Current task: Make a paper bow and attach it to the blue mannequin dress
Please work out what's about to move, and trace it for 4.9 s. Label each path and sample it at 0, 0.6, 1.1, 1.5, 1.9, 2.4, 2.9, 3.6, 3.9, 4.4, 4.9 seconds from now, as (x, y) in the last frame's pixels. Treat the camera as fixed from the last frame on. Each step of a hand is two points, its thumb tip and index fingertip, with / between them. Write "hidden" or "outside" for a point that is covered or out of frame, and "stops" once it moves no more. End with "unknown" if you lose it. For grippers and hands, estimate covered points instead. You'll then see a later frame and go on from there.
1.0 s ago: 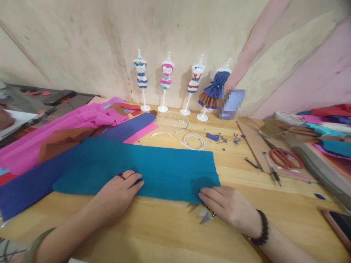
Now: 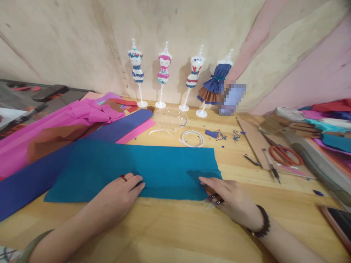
teal crepe paper sheet: (141, 171) (142, 170) (142, 166) (142, 165) (142, 165) (142, 166) (142, 165) (158, 169) stops
small black thread snips: (215, 200) (216, 203) (215, 194) (216, 184) (216, 183) (217, 192) (203, 205) (217, 198) stops
left hand: (130, 191)/(143, 186) (126, 186)/(139, 188) (125, 180)/(132, 186) (132, 175)/(127, 185) (134, 174)/(122, 185) (135, 175)/(132, 180) (135, 175)/(132, 180) (104, 186)/(104, 187) (90, 181)/(86, 188) (90, 178)/(71, 191) (91, 181)/(80, 186)
right hand: (212, 189)/(198, 180) (211, 192)/(201, 190) (210, 188)/(199, 186) (202, 181)/(202, 182) (203, 179)/(200, 169) (207, 185)/(199, 174) (197, 196)/(186, 186) (210, 192)/(202, 186) (210, 194)/(203, 185) stops

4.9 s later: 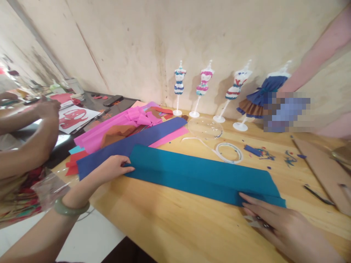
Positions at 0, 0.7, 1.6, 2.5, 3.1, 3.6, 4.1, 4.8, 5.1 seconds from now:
teal crepe paper sheet: (190, 173) (188, 173) (191, 166) (192, 164) stops
small black thread snips: (261, 223) (261, 222) (257, 218) (256, 222) (282, 197) (295, 224) (281, 222) (278, 223) (277, 223)
left hand: (136, 168)/(128, 170) (123, 172)/(126, 163) (169, 169)/(169, 149) (230, 234)/(235, 193) (246, 223)/(233, 201) (241, 226)/(250, 197) (243, 228)/(251, 199) stops
right hand: (251, 218)/(239, 204) (248, 215)/(238, 202) (252, 208)/(240, 201) (249, 210)/(244, 213) (271, 191)/(274, 199) (284, 220)/(285, 220) (272, 221)/(271, 220) (270, 223)/(267, 218) (271, 222)/(268, 219)

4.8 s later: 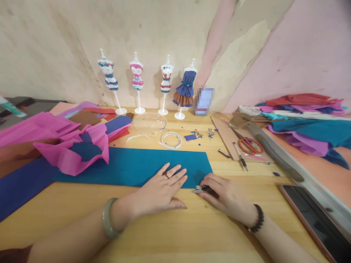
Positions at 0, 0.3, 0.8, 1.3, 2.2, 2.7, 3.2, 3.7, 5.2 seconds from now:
teal crepe paper sheet: (136, 167) (136, 167) (136, 167) (137, 167) (138, 168) (140, 167) (145, 166) stops
small black thread snips: (206, 189) (205, 190) (204, 190) (203, 190) (201, 190) (206, 188) (213, 186) (212, 187) (209, 188)
left hand: (186, 208)/(189, 178) (186, 208)/(189, 178) (186, 209)/(188, 178) (187, 209)/(188, 178) (188, 211)/(189, 178) (181, 193)/(184, 174) (172, 185)/(180, 178) (169, 185)/(179, 180) unknown
right hand: (202, 192)/(200, 189) (202, 191)/(201, 190) (201, 191)/(200, 189) (198, 191)/(198, 190) (196, 192)/(196, 190) (201, 190)/(203, 187) (211, 188)/(209, 184) (206, 189)/(208, 184) (204, 188)/(207, 188)

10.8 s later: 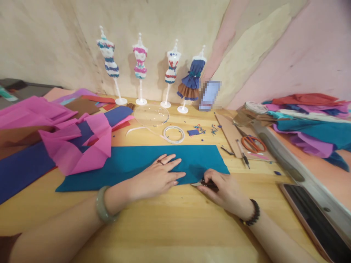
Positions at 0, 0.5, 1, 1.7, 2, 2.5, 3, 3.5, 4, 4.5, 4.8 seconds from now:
teal crepe paper sheet: (148, 165) (147, 164) (147, 165) (148, 164) (148, 164) (150, 164) (151, 164) (152, 164) (153, 166) (157, 167) (157, 168)

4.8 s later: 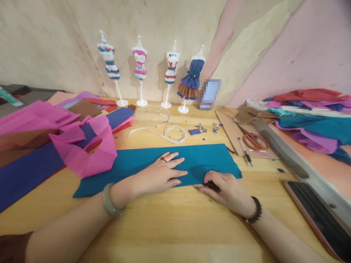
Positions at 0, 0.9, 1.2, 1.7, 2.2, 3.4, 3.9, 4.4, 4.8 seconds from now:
teal crepe paper sheet: (160, 167) (160, 167) (160, 168) (161, 168) (159, 165) (154, 162) stops
small black thread snips: (208, 186) (207, 186) (206, 187) (206, 187) (204, 184) (196, 177) stops
right hand: (201, 187)/(206, 186) (200, 187)/(206, 187) (199, 189)/(204, 187) (199, 189)/(205, 188) (198, 187)/(201, 184) (190, 180)/(193, 178) (188, 180)/(191, 178) stops

